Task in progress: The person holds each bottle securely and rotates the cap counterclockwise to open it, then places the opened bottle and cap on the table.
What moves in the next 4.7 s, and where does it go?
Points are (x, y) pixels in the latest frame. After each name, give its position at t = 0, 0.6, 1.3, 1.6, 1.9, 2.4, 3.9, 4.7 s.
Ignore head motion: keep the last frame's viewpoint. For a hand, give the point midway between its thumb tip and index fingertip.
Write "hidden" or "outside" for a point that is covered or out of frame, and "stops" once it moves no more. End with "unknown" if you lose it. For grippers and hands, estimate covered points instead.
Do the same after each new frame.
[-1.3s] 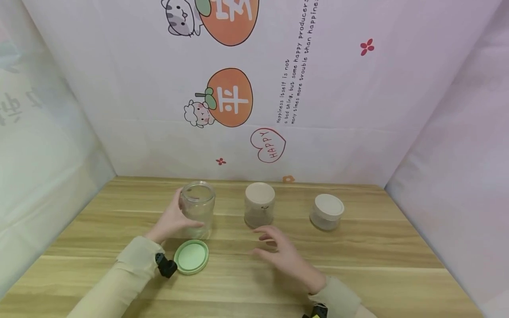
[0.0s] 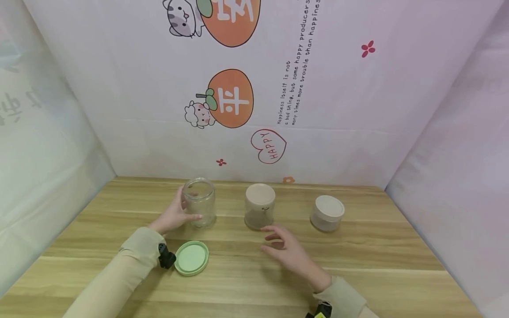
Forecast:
left hand: (202, 200) (202, 197) (193, 198) (189, 200) (188, 205) (190, 217) (211, 231) (228, 227)
right hand: (265, 238) (270, 235) (275, 231) (277, 229) (278, 229) (276, 223) (264, 208) (262, 210)

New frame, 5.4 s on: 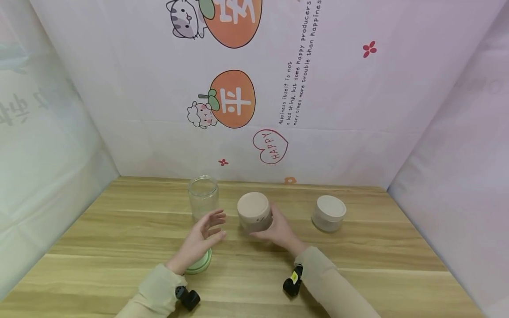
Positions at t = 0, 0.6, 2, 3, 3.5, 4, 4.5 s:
medium clear jar: (257, 221) (260, 229) (274, 246) (273, 245) stops
beige screw lid: (253, 206) (250, 218) (260, 240) (259, 239) stops
left hand: (230, 221) (236, 220) (273, 244) (271, 242) (269, 241) (268, 239) (268, 237)
right hand: (260, 217) (261, 228) (272, 245) (268, 244) stops

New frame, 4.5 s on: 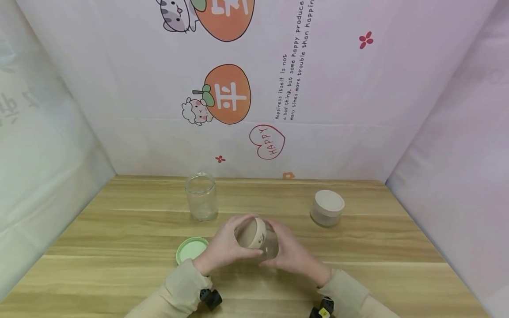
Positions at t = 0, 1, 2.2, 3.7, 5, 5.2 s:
left hand: (266, 234) (261, 229) (254, 245) (257, 237) (257, 228) (258, 243)

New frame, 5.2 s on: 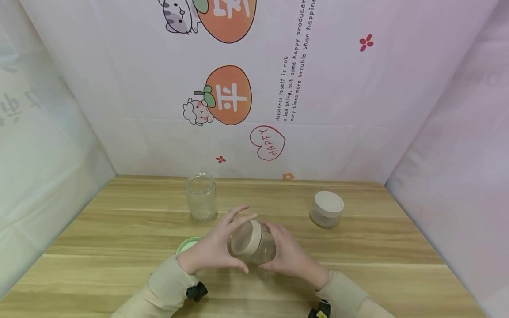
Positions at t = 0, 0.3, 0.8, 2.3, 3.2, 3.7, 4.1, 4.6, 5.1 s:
medium clear jar: (265, 246) (264, 246) (265, 245) (262, 245) (262, 241) (274, 242) (299, 230) (309, 229) (315, 231)
beige screw lid: (247, 238) (246, 239) (248, 239) (245, 238) (240, 240) (244, 248) (258, 251) (267, 256) (268, 256)
left hand: (258, 243) (257, 253) (253, 247) (256, 237) (250, 239) (253, 246) (265, 249) (275, 254) (273, 253)
right hand: (266, 246) (266, 246) (265, 246) (265, 246) (266, 244) (281, 244) (306, 234) (314, 233) (317, 234)

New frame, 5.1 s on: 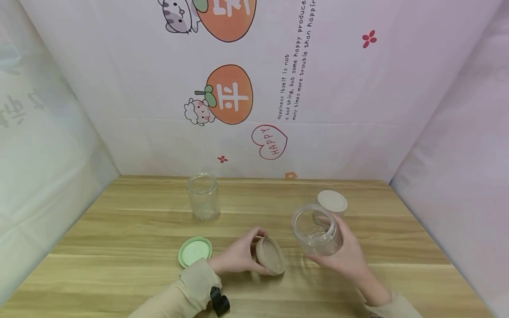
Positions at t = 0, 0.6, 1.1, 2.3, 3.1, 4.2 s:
medium clear jar: (317, 231) (318, 234) (319, 234) (296, 227) (278, 217) (264, 209)
left hand: (275, 254) (272, 257) (269, 257) (256, 243) (250, 246) (249, 244)
right hand: (319, 234) (322, 237) (322, 239) (303, 227) (285, 214) (270, 208)

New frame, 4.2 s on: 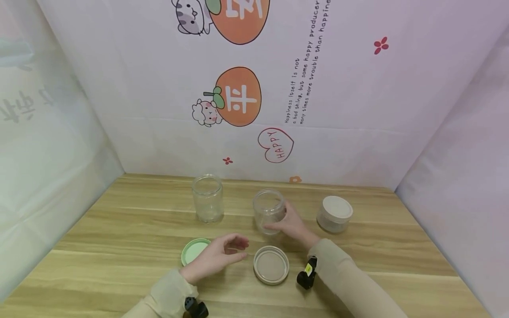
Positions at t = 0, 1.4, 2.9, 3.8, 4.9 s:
short jar with off-white lid: (335, 214) (335, 214) (335, 213) (330, 213) (308, 233)
left hand: (253, 248) (265, 242) (289, 239) (297, 233) (298, 230)
right hand: (275, 211) (300, 215) (346, 216) (333, 213) (311, 232)

